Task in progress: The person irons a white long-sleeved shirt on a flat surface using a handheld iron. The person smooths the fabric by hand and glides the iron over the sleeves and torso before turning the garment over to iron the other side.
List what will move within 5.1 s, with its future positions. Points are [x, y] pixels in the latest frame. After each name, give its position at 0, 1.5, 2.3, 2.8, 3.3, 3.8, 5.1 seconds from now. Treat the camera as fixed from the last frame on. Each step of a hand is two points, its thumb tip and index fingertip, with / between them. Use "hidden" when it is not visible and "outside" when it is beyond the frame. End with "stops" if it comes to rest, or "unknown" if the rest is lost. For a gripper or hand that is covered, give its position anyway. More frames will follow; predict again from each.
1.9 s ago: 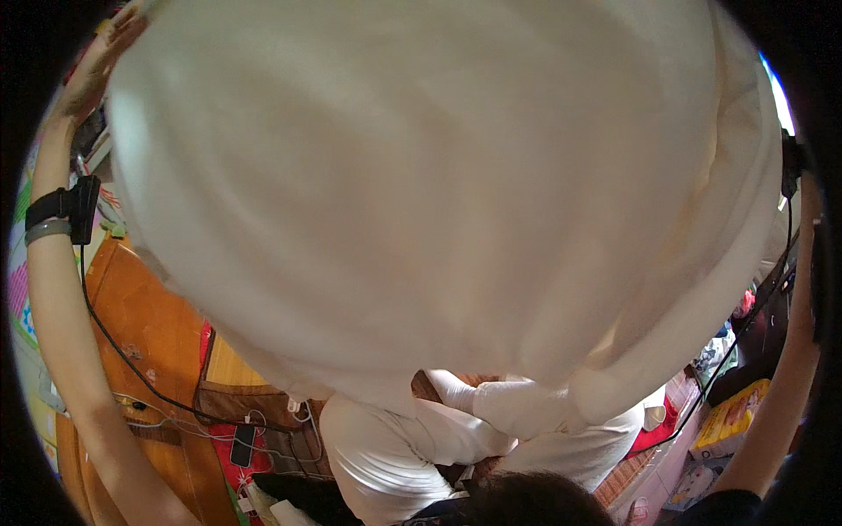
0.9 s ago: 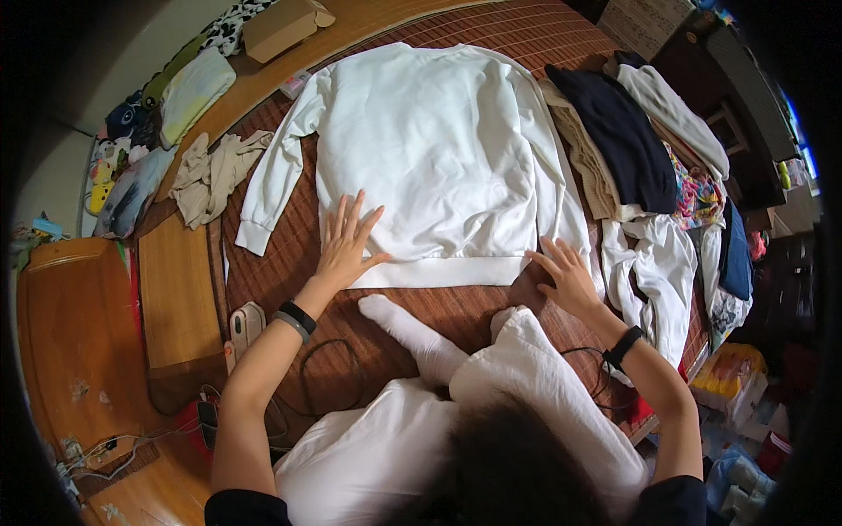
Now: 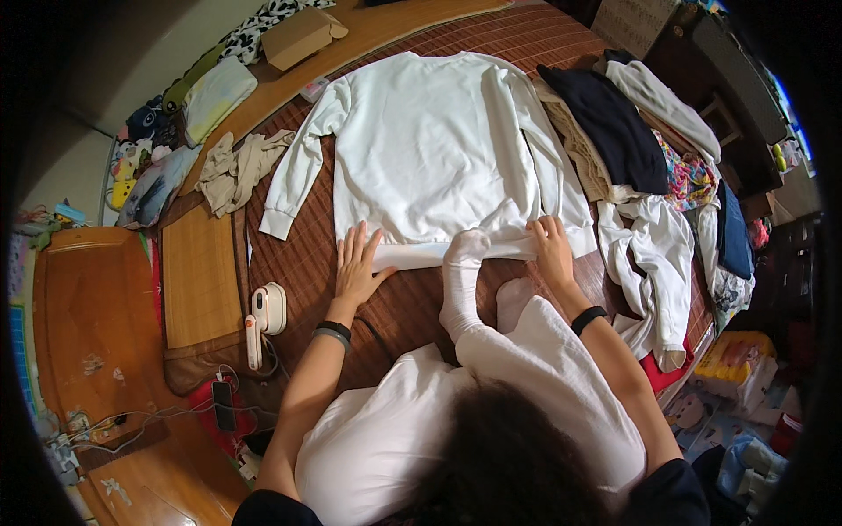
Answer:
white long-sleeved sweatshirt: [432, 158] [425, 168] [421, 179] stops
left hand: [392, 261]/[381, 227] [393, 222]/[390, 225] [473, 67]/[457, 73] [363, 215]/[350, 224] [174, 427]/[178, 407] [426, 253]/[401, 219] [371, 245]/[365, 239]
right hand: [539, 238]/[535, 226] [541, 279]/[535, 262] [532, 271]/[527, 255] [637, 328]/[633, 311] [650, 361]/[630, 325] [490, 236]/[486, 227] [517, 262]/[513, 242]

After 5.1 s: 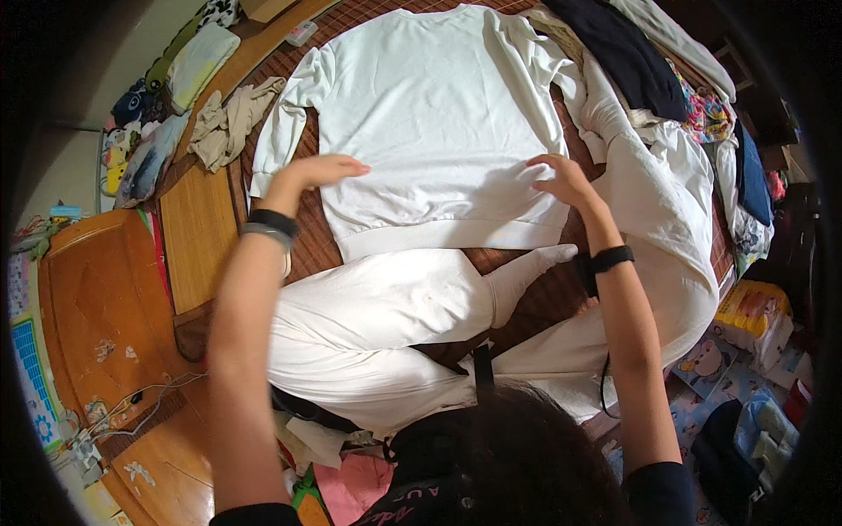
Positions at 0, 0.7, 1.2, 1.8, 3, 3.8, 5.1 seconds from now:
cream handheld iron: [268, 261] [268, 261] [268, 261] [268, 261] [473, 134] [430, 164] [425, 156]
left hand: [372, 170]/[367, 166] [351, 217]/[350, 218] [360, 247]/[350, 247] [345, 258]/[334, 250] [468, 176]/[449, 166] [390, 166]/[369, 154] [159, 43]/[174, 26]
right hand: [532, 183]/[527, 162] [539, 194]/[578, 185] [560, 240]/[572, 235] [581, 211]/[583, 201] [457, 139]/[459, 166] [435, 156]/[437, 190] [436, 142]/[435, 173]

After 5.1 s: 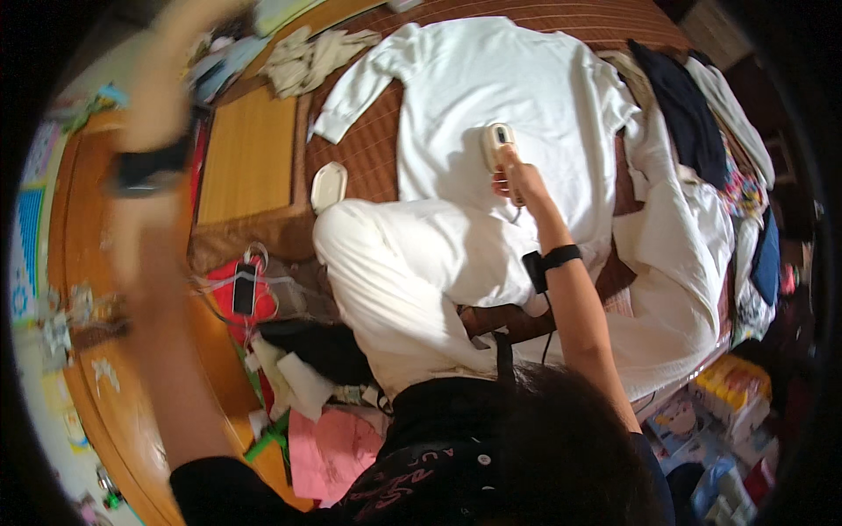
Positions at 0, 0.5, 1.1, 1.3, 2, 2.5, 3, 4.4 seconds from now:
cream handheld iron: [501, 149] [510, 169] [497, 161] [496, 157] [502, 153] [517, 158] [530, 163] [527, 159]
left hand: outside [472, 160]/[477, 109] [456, 170]/[455, 106] stops
right hand: [518, 140]/[505, 167] [520, 159]/[512, 187] [504, 146]/[498, 177] [501, 140]/[495, 172] [506, 142]/[499, 167] [524, 147]/[511, 169] [535, 151]/[522, 177] [532, 154]/[543, 156]

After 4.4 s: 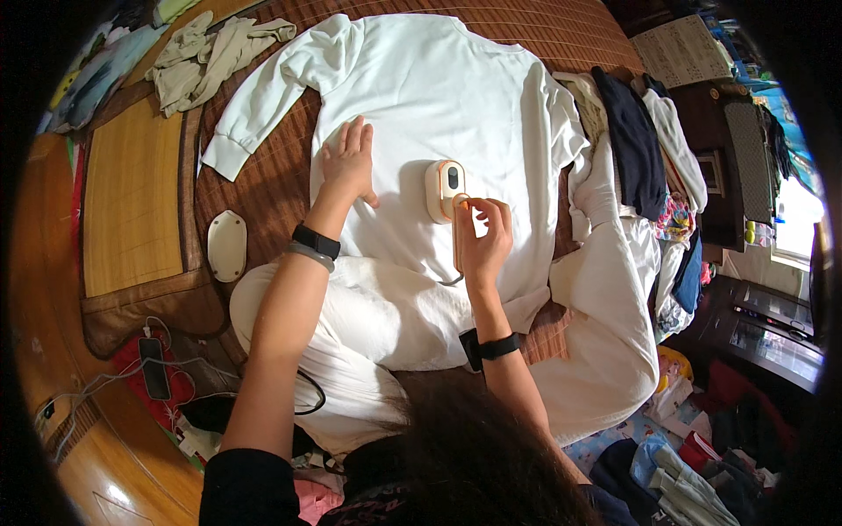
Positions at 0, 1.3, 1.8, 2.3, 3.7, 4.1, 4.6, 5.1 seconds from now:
cream handheld iron: [449, 193] [450, 190] [415, 149] [468, 155] [511, 185] stops
right hand: [463, 201]/[475, 201] [452, 200]/[445, 225] [418, 156]/[411, 184] [473, 160]/[460, 183] [515, 187]/[498, 208] [516, 187]/[500, 209] [524, 172]/[502, 205] [525, 173]/[504, 205]

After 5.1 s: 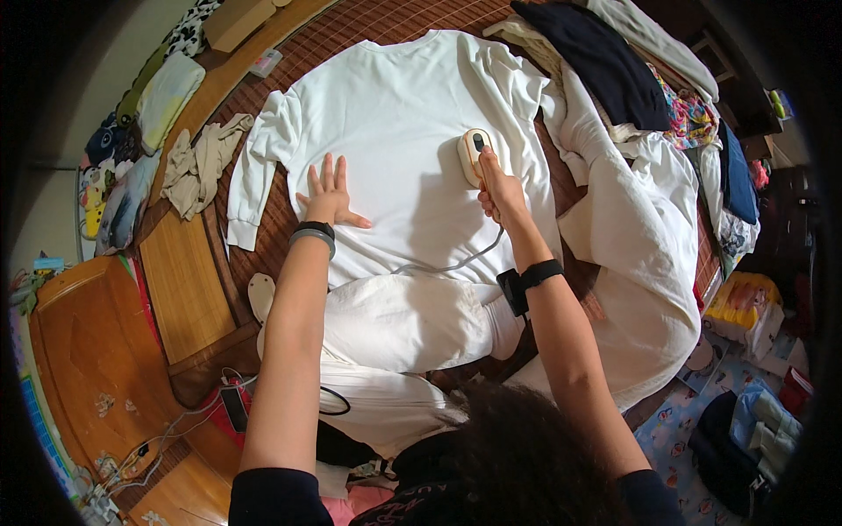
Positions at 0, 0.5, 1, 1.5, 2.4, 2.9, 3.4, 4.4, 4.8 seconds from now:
cream handheld iron: [479, 158] [477, 160] [478, 160] [475, 158] [456, 99] [447, 64] [442, 47] [416, 99] [455, 122]
right hand: [487, 143]/[485, 182] [484, 145]/[484, 185] [485, 144]/[485, 185] [485, 142]/[485, 182] [463, 82]/[462, 117] [453, 43]/[453, 72] [447, 25]/[450, 52] [423, 85]/[431, 122] [463, 116]/[460, 154]

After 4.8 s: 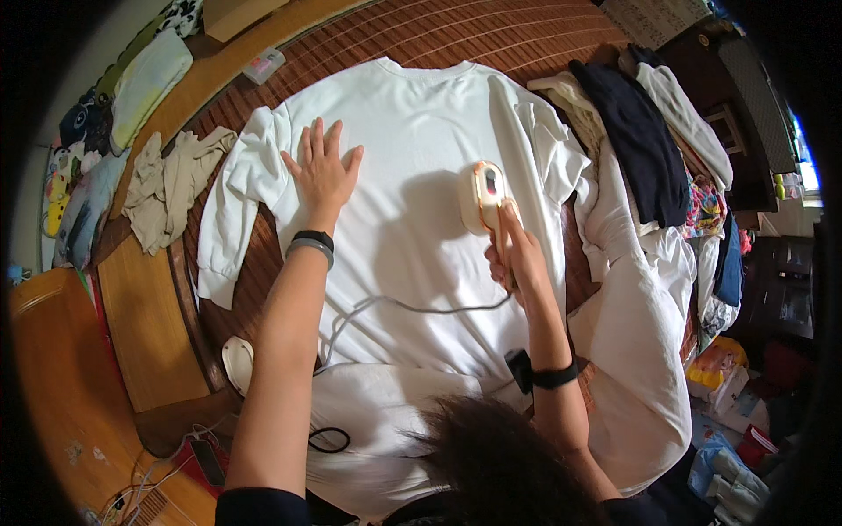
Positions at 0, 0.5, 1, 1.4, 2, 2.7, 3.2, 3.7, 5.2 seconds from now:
cream handheld iron: [488, 199] [493, 218] [484, 210] [480, 212] [481, 210] [486, 211] [484, 210] [482, 212] [488, 209]
left hand: [355, 146]/[334, 119] [411, 161]/[398, 166] [482, 193]/[475, 231] [468, 181]/[482, 219] [468, 180]/[477, 217] [474, 179]/[482, 218] [473, 181]/[482, 219] [471, 181]/[482, 222] [458, 193]/[489, 208]
right hand: [502, 197]/[484, 235] [521, 218]/[484, 243] [488, 243]/[483, 263] [474, 244]/[466, 265] [478, 247]/[473, 270] [477, 247]/[474, 273] [477, 246]/[471, 269] [472, 250]/[468, 270] [508, 234]/[520, 235]

